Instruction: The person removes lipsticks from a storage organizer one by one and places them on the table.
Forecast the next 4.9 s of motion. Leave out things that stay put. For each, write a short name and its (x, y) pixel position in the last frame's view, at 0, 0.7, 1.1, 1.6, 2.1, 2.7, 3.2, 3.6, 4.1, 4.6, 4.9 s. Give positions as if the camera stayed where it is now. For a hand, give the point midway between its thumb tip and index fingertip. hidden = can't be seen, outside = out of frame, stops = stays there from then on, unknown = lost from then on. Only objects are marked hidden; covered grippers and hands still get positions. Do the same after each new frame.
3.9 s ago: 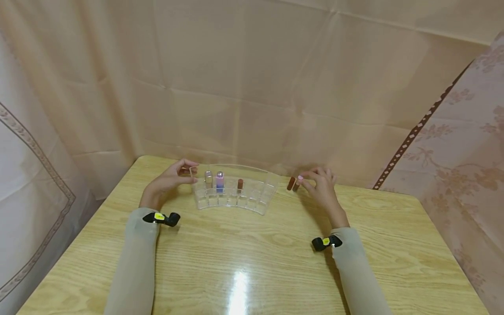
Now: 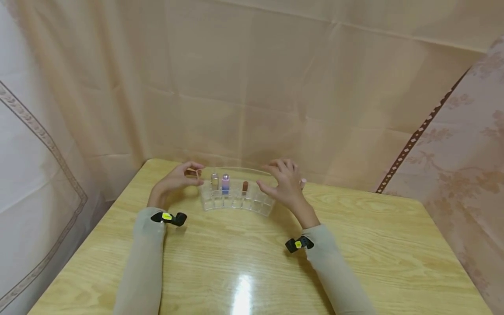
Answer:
right hand: (259, 175) (249, 181) (247, 182) (245, 185) stops

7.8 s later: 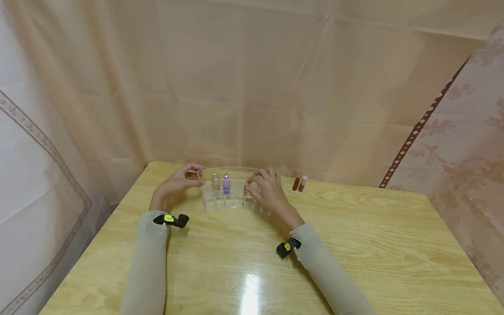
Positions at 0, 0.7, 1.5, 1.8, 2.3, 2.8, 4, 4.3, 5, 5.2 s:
reddish-brown lipstick: (247, 187) (246, 187) (249, 185) (249, 183) (251, 179) (257, 174) (287, 169) (298, 166) (312, 167) (314, 169)
right hand: (247, 185) (247, 185) (250, 183) (251, 181) (253, 177) (260, 172) (291, 167) (302, 164) (317, 165) (319, 166)

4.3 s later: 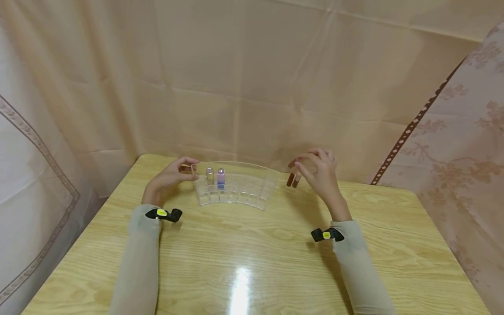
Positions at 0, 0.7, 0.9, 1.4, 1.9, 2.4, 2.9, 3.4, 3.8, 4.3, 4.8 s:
reddish-brown lipstick: (292, 164) (307, 164) (309, 166) (308, 170) (307, 175) (305, 178) (303, 180) stops
right hand: (297, 162) (312, 162) (313, 164) (312, 167) (311, 172) (307, 175) (305, 176) stops

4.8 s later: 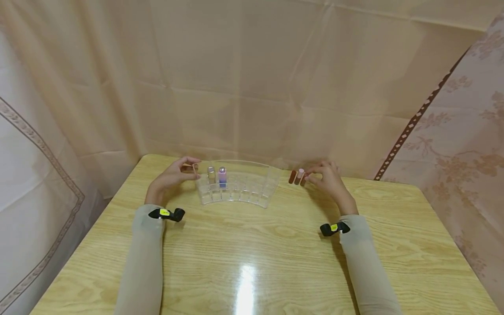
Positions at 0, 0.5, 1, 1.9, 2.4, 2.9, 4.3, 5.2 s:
right hand: (307, 177) (306, 176) (306, 176) (306, 170) (303, 163) (281, 156) (228, 168) (222, 170)

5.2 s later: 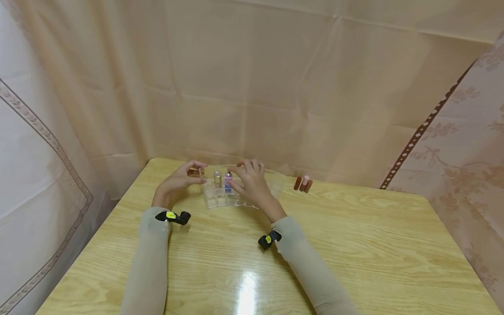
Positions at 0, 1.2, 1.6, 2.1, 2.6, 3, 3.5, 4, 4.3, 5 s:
pink and blue lipstick: (228, 182) (229, 182) (228, 182) (228, 183) (228, 183) (229, 182) (230, 179) (233, 180) (237, 180) (260, 175)
right hand: (228, 175) (228, 177) (228, 177) (228, 177) (228, 178) (229, 178) (230, 175) (233, 176) (238, 176) (263, 171)

